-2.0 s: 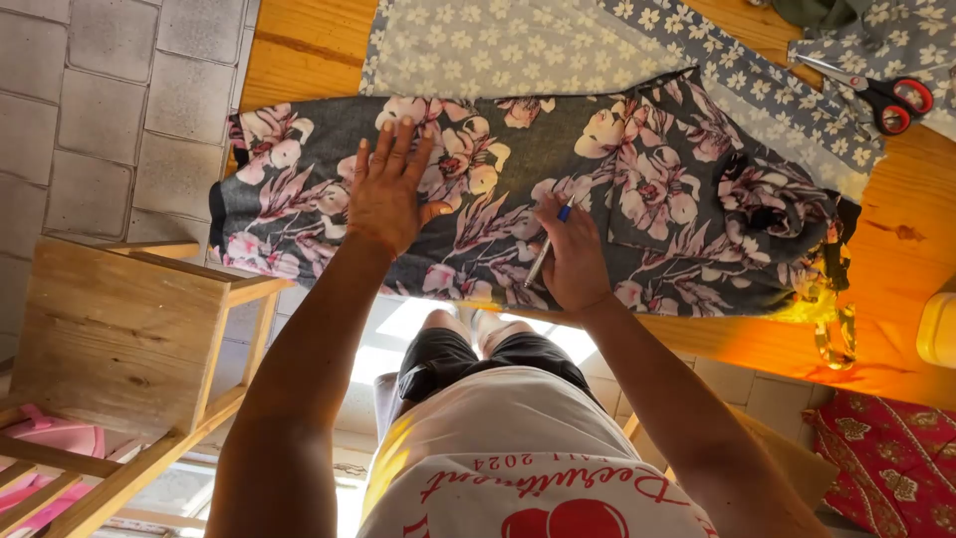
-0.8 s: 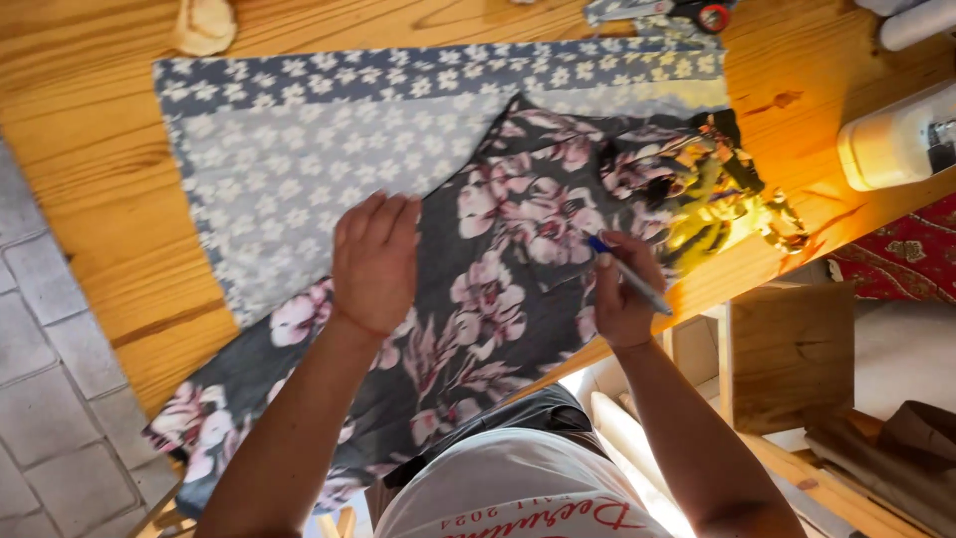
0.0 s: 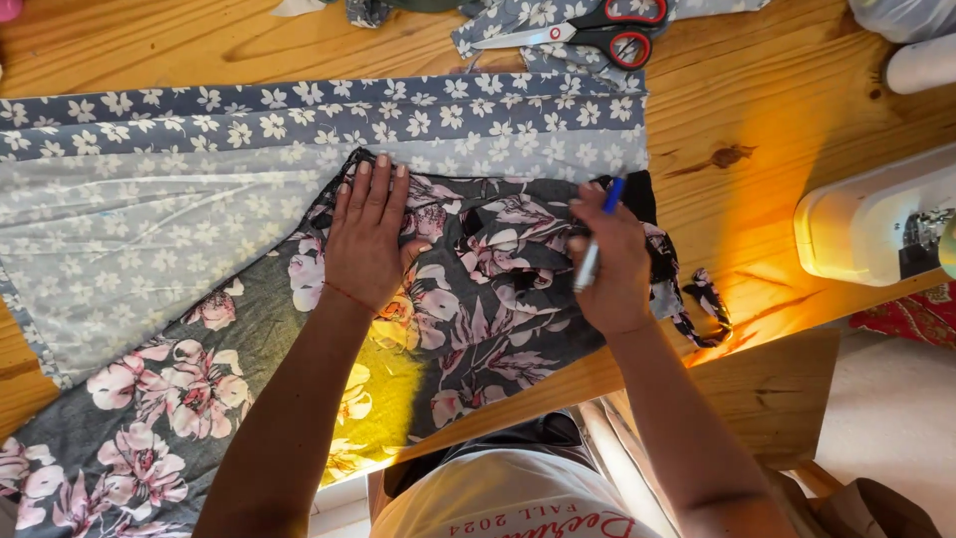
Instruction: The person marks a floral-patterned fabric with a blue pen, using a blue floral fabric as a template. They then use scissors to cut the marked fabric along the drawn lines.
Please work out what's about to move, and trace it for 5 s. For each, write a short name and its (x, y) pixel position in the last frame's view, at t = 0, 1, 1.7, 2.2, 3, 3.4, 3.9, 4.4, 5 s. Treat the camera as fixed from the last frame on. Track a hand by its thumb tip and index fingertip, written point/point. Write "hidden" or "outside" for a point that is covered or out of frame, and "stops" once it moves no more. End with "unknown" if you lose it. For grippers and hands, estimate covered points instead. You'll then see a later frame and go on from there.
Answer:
blue and silver pen: (597, 239) (412, 180) (395, 177) (392, 176) (395, 174) (395, 174) (394, 176) (409, 179) (396, 173)
left hand: (435, 240)/(405, 171) (417, 235)/(382, 168) (413, 229)/(383, 174) (413, 229)/(382, 172) (413, 228)/(383, 172) (413, 228)/(383, 173) (412, 229)/(384, 174) (414, 229)/(377, 166) (414, 228)/(374, 164)
right hand: (569, 234)/(572, 203) (395, 169)/(393, 152) (377, 164)/(379, 149) (373, 164)/(376, 146) (376, 162)/(378, 146) (376, 161)/(377, 143) (377, 166)/(378, 146) (390, 167)/(392, 148) (378, 161)/(376, 146)

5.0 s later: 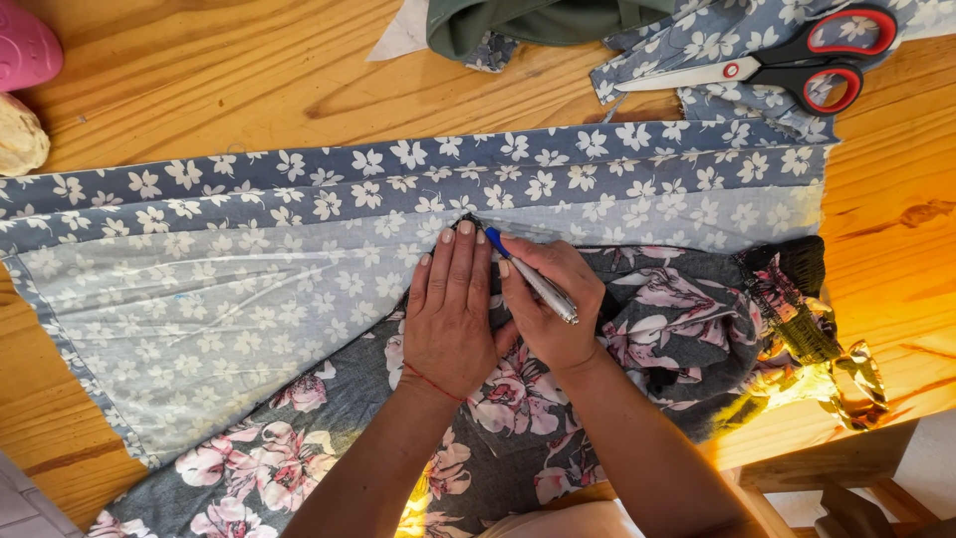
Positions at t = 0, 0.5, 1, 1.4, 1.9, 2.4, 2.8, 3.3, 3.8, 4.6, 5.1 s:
blue and silver pen: (530, 273) (545, 278) (551, 283) (557, 287) (568, 291) (582, 300) (550, 287) (541, 282) (567, 294) (688, 360) (684, 306)
left hand: (527, 309)/(485, 239) (527, 307)/(486, 238) (528, 306)/(486, 237) (532, 308)/(487, 236) (534, 309)/(488, 236) (537, 310)/(490, 236) (532, 306)/(489, 235) (523, 303)/(490, 235) (535, 311)/(488, 236) (538, 315)/(488, 241) (617, 368)/(587, 276)
right hand: (507, 256)/(506, 239) (522, 258)/(523, 246) (525, 264)/(528, 249) (534, 266)/(537, 252) (545, 270)/(548, 255) (560, 280)/(565, 269) (531, 274)/(535, 251) (520, 266)/(524, 236) (544, 281)/(550, 251) (648, 329)/(665, 312) (649, 291)/(666, 283)

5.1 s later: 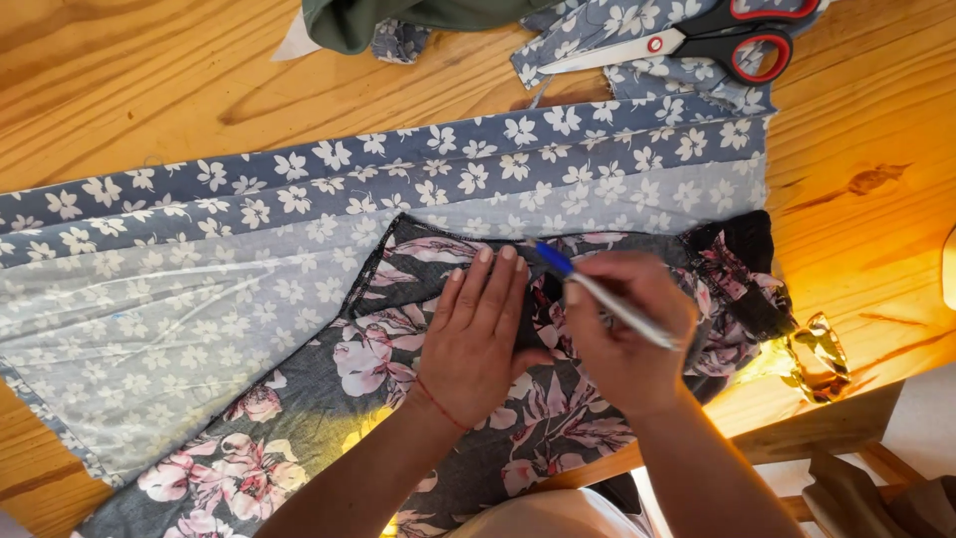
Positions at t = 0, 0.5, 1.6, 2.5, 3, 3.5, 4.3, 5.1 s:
blue and silver pen: (603, 294) (549, 277) (589, 271) (608, 270) (639, 273) (652, 275) (700, 278) (733, 275)
left hand: (559, 358)/(524, 266) (553, 344)/(519, 265) stops
right hand: (570, 281)/(583, 272) (538, 271)/(532, 254) (572, 265)/(571, 246) (590, 263)/(590, 246) (626, 265)/(622, 248) (637, 267)/(635, 254) (683, 271)/(689, 253) (716, 267)/(724, 248)

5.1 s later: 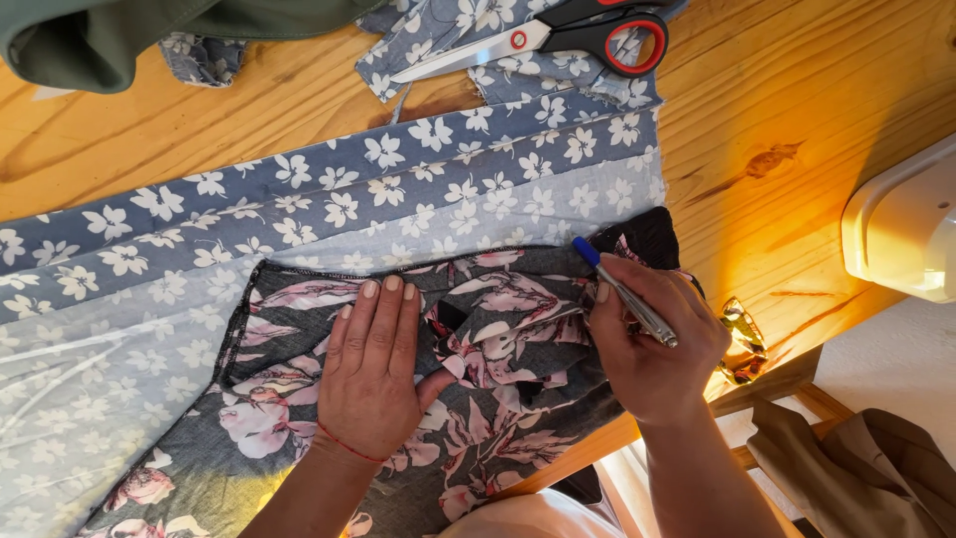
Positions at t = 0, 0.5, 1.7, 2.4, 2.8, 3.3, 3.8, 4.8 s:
blue and silver pen: (623, 291) (639, 285) (616, 286) (659, 268) (705, 255) (754, 248) (760, 249) (636, 258)
left hand: (458, 372)/(414, 296) (458, 372)/(412, 295) (458, 374)/(413, 296) (459, 374)/(413, 297) (458, 373)/(412, 296) (460, 374)/(415, 295) (636, 420)/(587, 306) (587, 380)/(534, 277)
right hand: (607, 283)/(611, 264) (626, 279)/(626, 260) (599, 285)/(600, 262) (641, 263)/(644, 248) (687, 245)/(690, 231) (734, 234)/(740, 220) (722, 237)/(724, 226) (608, 263)/(606, 243)

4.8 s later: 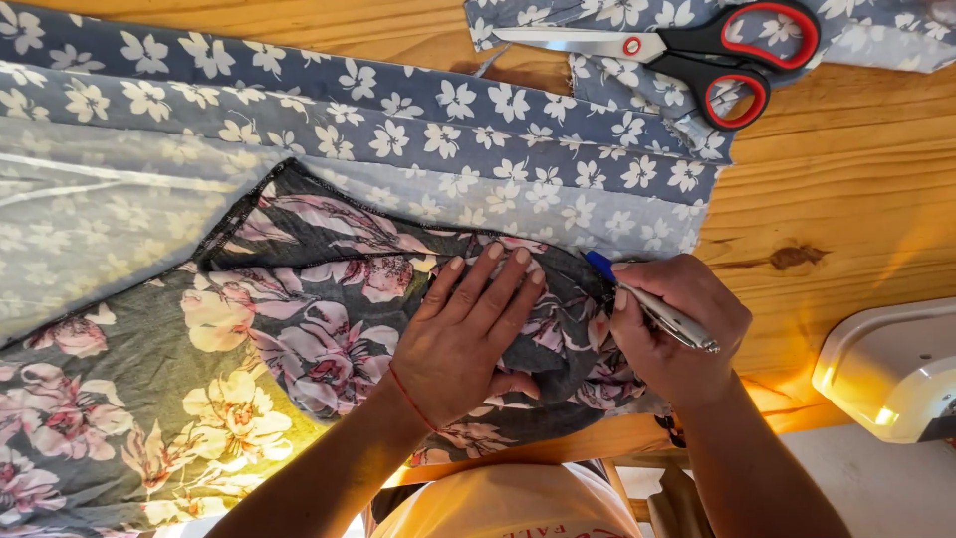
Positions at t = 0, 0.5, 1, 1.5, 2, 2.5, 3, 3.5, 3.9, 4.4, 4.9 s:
blue and silver pen: (647, 300) (629, 295) (586, 282) (528, 272) (488, 269) (500, 231) (438, 190) (429, 197) (417, 183) (380, 154) (362, 140)
left hand: (549, 394)/(541, 281) (548, 387)/(540, 278) (540, 385)/(534, 280) (540, 387)/(531, 283) (539, 387)/(526, 291) (396, 396)/(398, 264) (403, 331)/(361, 229) (404, 322)/(366, 227) (398, 324)/(362, 226) stops
right hand: (619, 295)/(624, 275) (599, 295)/(603, 269) (561, 285)/(563, 258) (505, 272)/(507, 247) (463, 272)/(460, 239) (470, 241)/(457, 197) (392, 232)/(386, 222) (391, 231)/(388, 223) (393, 225)/(358, 204) (353, 198)/(314, 173) (328, 186)/(305, 169)

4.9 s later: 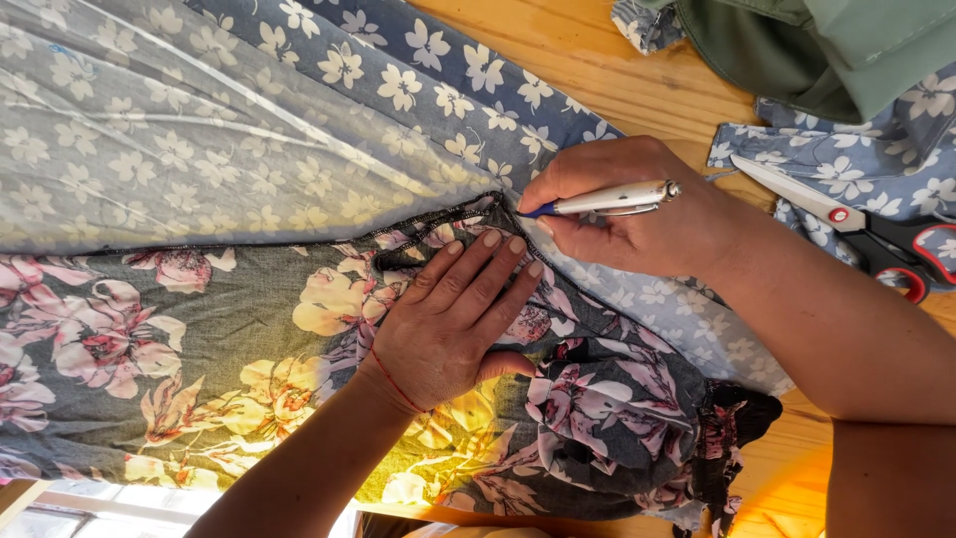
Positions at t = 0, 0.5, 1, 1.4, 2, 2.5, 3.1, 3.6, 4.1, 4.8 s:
blue and silver pen: (600, 200) (597, 181) (716, 191) (584, 244) (574, 227) (591, 234) (641, 250) (502, 317) (452, 283) (447, 277)
left hand: (541, 375)/(537, 271) (542, 379)/(539, 272) (525, 376)/(509, 241) (511, 344)/(500, 224) (516, 338)/(501, 213) (518, 336)/(503, 218) (514, 341)/(501, 221) (338, 405)/(325, 293) (401, 371)/(402, 260) (401, 372)/(404, 256)
right hand: (547, 228)/(522, 201) (536, 203)/(515, 177) (618, 192)/(613, 161) (533, 220)/(546, 205) (539, 206)/(546, 198) (556, 209)/(562, 204) (620, 224)/(625, 219) (478, 305)/(500, 280) (429, 266)/(454, 250) (421, 257)/(438, 250)

